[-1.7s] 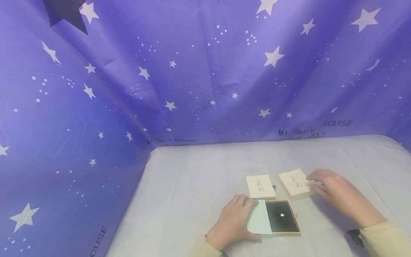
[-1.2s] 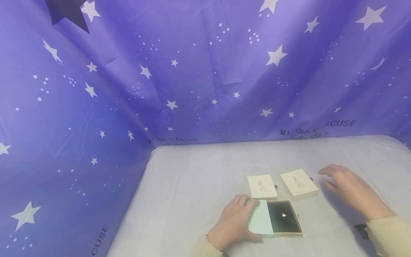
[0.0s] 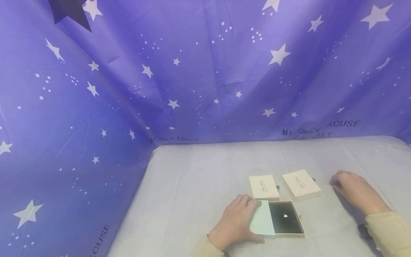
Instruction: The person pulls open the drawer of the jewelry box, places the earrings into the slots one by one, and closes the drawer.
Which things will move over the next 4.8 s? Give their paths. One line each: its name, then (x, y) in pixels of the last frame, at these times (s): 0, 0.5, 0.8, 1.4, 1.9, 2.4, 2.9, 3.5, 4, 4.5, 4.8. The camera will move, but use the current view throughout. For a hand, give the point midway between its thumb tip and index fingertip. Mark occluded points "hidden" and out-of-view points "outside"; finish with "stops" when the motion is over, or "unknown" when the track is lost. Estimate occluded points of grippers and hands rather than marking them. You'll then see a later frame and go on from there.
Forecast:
right hand: (340, 186) (341, 187) (341, 184) (334, 181) (321, 187) (314, 194) (303, 202) (289, 210) (281, 215) (278, 220) (279, 218)

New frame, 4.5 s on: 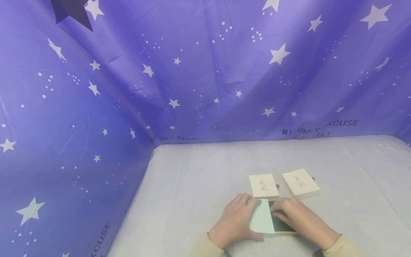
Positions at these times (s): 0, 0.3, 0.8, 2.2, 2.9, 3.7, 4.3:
right hand: (278, 218) (279, 217) (278, 216) (280, 212) (294, 207) (301, 211) (303, 216)

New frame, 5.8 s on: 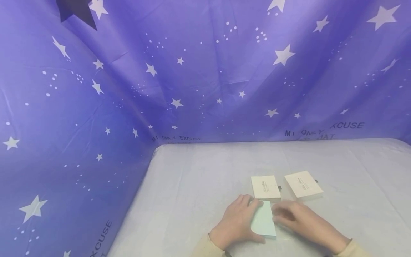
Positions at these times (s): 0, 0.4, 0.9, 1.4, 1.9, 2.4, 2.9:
mint green jewelry box with drawer: (263, 218) (262, 219) (263, 219) (255, 213) (236, 200) (227, 194) hidden
left hand: (270, 223) (269, 223) (270, 224) (264, 217) (243, 204) (234, 197) unknown
right hand: (277, 216) (272, 219) (272, 222) (268, 220) (249, 206) (240, 199) unknown

